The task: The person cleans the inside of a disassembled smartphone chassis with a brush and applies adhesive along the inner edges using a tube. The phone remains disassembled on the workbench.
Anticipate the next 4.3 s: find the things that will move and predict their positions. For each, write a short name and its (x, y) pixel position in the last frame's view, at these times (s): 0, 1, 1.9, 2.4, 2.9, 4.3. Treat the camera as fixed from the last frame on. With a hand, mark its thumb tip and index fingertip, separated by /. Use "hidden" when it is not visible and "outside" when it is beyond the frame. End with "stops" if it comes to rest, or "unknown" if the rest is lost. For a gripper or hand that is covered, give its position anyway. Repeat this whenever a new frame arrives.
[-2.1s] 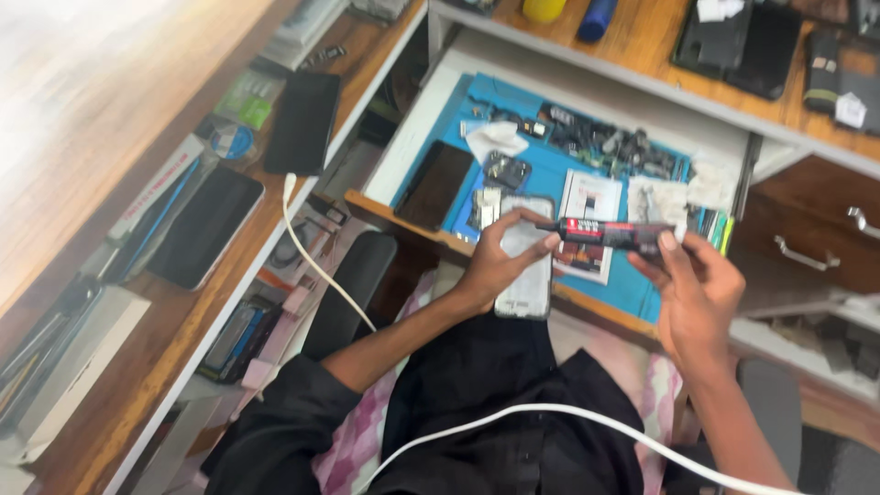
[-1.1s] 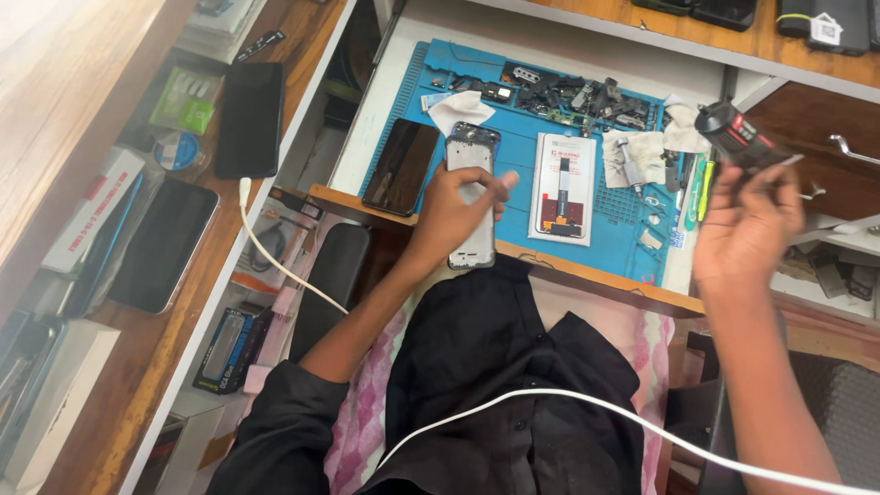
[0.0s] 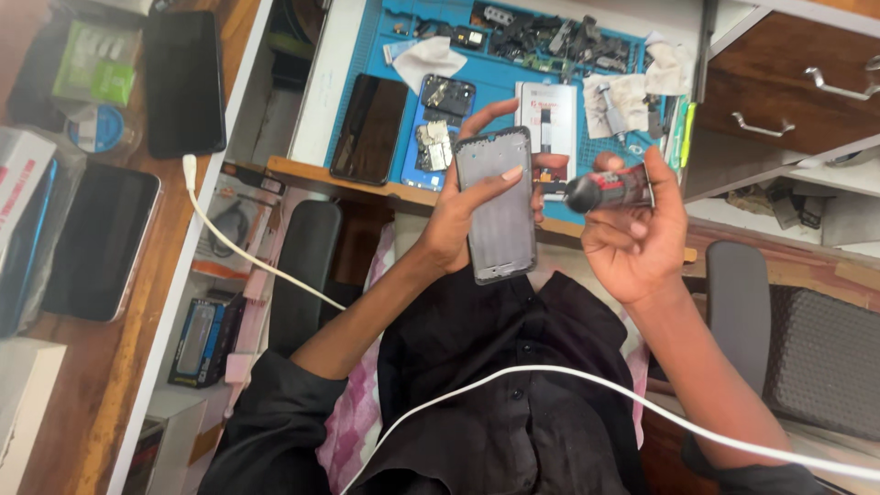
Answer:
black and red adhesive tube: (612, 190) (607, 191) (551, 221) stops
left hand: (513, 173)/(511, 111) (493, 165)/(512, 118) (477, 156)/(514, 121) stops
right hand: (657, 153)/(616, 172) (658, 190)/(602, 151) (559, 233)/(554, 180) stops

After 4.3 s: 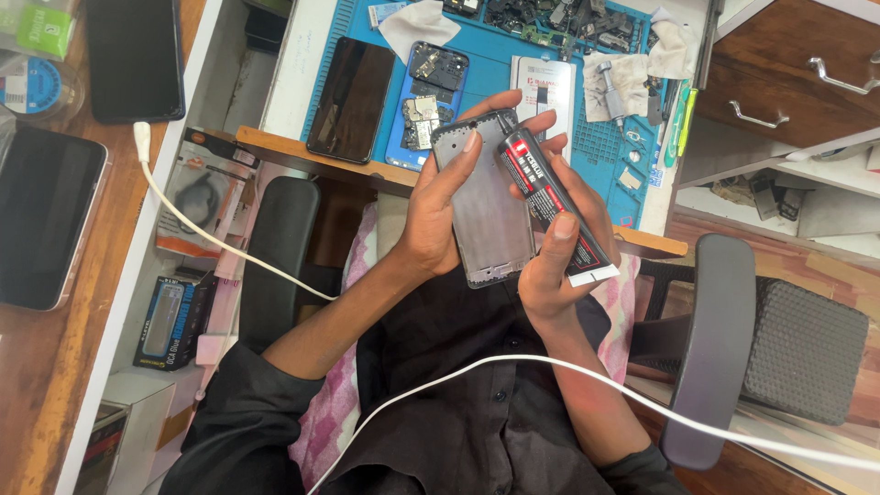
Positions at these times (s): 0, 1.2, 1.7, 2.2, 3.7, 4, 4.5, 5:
gray smartphone chassis: (484, 198) (483, 197) (483, 198) (483, 197) (472, 183) (540, 206) (489, 190) (479, 182)
black and red adhesive tube: (557, 206) (560, 206) (560, 208) (563, 209) (562, 179) (657, 147) (642, 193) (501, 238)
left hand: (471, 131)/(515, 95) (473, 133)/(513, 91) (473, 131)/(514, 91) (471, 133)/(511, 91) (417, 151)/(408, 95) (405, 140)/(498, 88) (462, 145)/(533, 108) (449, 121)/(523, 104)
right hand: (567, 217)/(564, 162) (565, 218)/(566, 162) (566, 216)/(565, 161) (569, 216)/(568, 162) (617, 198)/(572, 154) (713, 169)/(656, 127) (677, 212)/(644, 156) (482, 234)/(487, 193)

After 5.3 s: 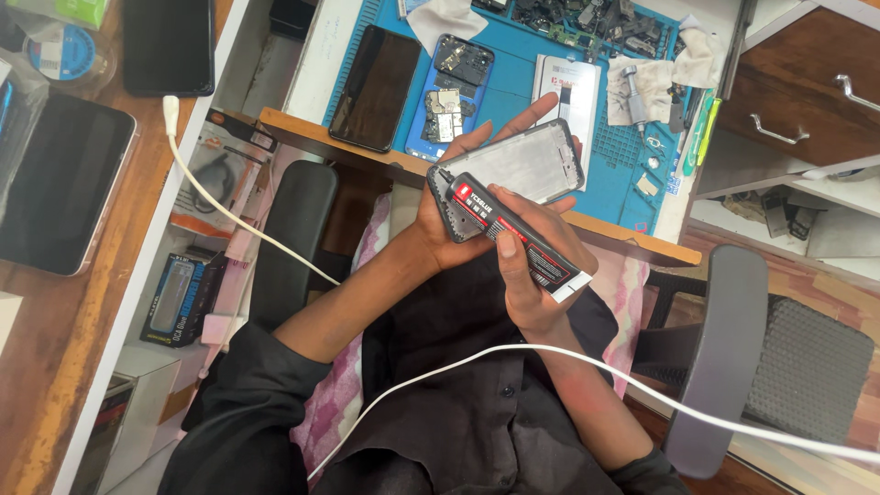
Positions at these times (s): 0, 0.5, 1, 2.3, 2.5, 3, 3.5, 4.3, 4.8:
black and red adhesive tube: (518, 237) (519, 237) (517, 238) (518, 238) (522, 237) (523, 237) (530, 232) (534, 233) (538, 231)
right hand: (502, 230)/(507, 191) (501, 231)/(507, 194) (503, 231)/(506, 194) (508, 231)/(509, 194) (511, 229)/(513, 192) (513, 228)/(514, 192) (517, 225)/(519, 190) (524, 224)/(525, 188) (528, 222)/(528, 186)

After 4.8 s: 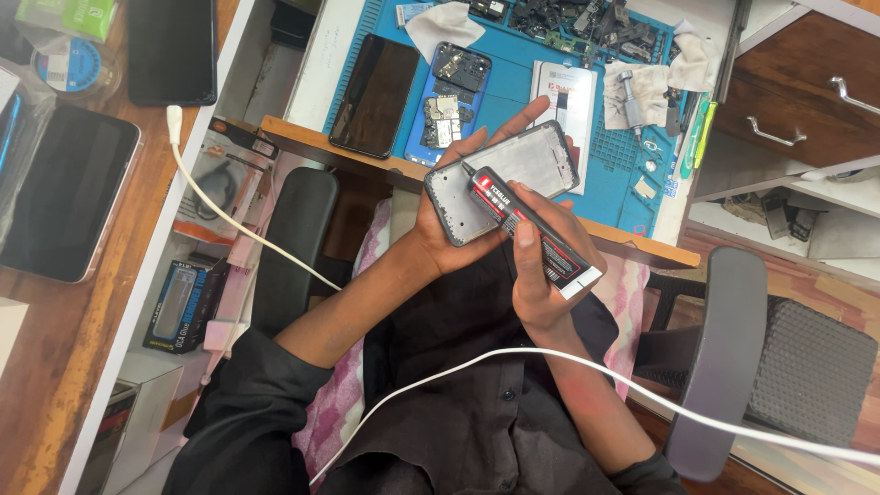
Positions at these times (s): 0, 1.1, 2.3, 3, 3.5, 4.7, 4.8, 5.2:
black and red adhesive tube: (535, 232) (545, 228) (551, 225) (561, 223) (561, 223) (563, 224) (567, 222) (570, 221)
right hand: (524, 224)/(525, 188) (533, 218)/(535, 186) (542, 216)/(543, 185) (554, 214)/(554, 182) (554, 214)/(555, 182) (555, 215)/(557, 183) (560, 214)/(560, 181) (562, 213)/(561, 180)

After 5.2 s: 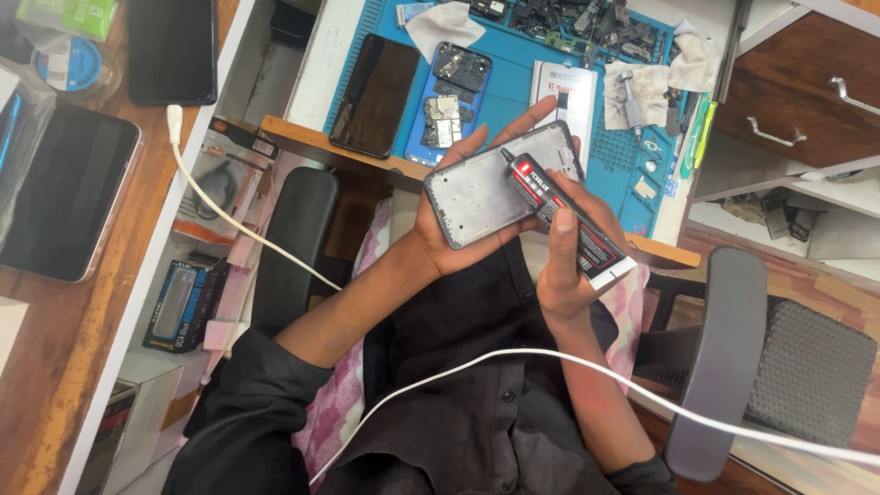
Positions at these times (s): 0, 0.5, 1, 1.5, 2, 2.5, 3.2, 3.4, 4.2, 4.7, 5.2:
black and red adhesive tube: (571, 221) (569, 221) (574, 220) (572, 221) (577, 220) (579, 217) (583, 217) (581, 218) (589, 214) stops
right hand: (563, 212)/(562, 180) (565, 213)/(563, 179) (568, 213)/(566, 179) (570, 211)/(567, 177) (571, 211)/(571, 177) (573, 210)/(574, 176) (579, 208)/(578, 175) (578, 211)/(576, 176) (584, 206)/(583, 172) stops

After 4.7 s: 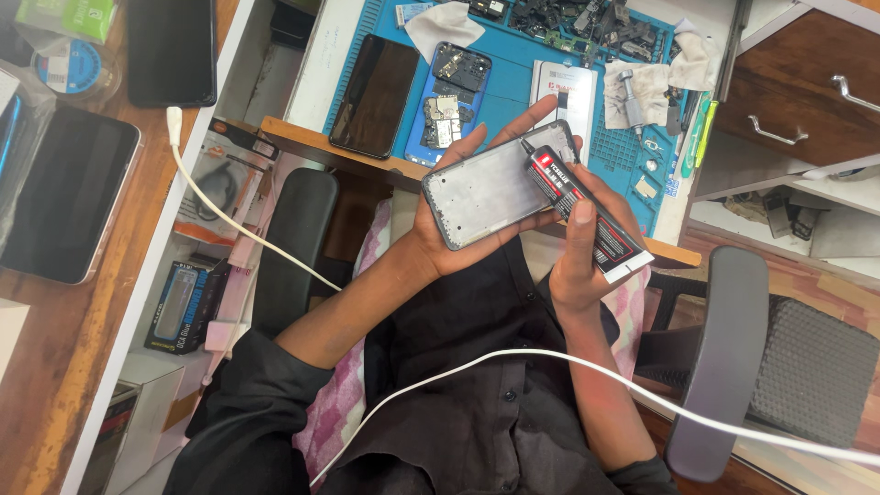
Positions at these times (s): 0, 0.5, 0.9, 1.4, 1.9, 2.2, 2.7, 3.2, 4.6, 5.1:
gray smartphone chassis: (502, 184) (503, 185) (503, 185) (503, 185) (503, 186) (503, 186) (507, 187) (500, 199) (483, 193) (487, 196)
black and red adhesive tube: (588, 214) (593, 213) (593, 214) (595, 214) (595, 215) (596, 215) (607, 216) (625, 215) (603, 219) (592, 223)
left hand: (476, 125)/(549, 108) (477, 125)/(551, 109) (477, 125)/(550, 108) (479, 126)/(552, 109) (478, 125)/(551, 108) (478, 126)/(552, 109) (482, 128)/(556, 112) (468, 139)/(538, 132) (459, 110)/(554, 106) (465, 111)/(560, 109)
right hand: (587, 207)/(585, 173) (588, 205)/(588, 173) (589, 206)/(589, 173) (592, 207)/(591, 174) (593, 207)/(590, 175) (595, 207)/(592, 174) (603, 204)/(600, 173) (639, 210)/(619, 183) (604, 216)/(605, 178) (582, 215)/(586, 181)

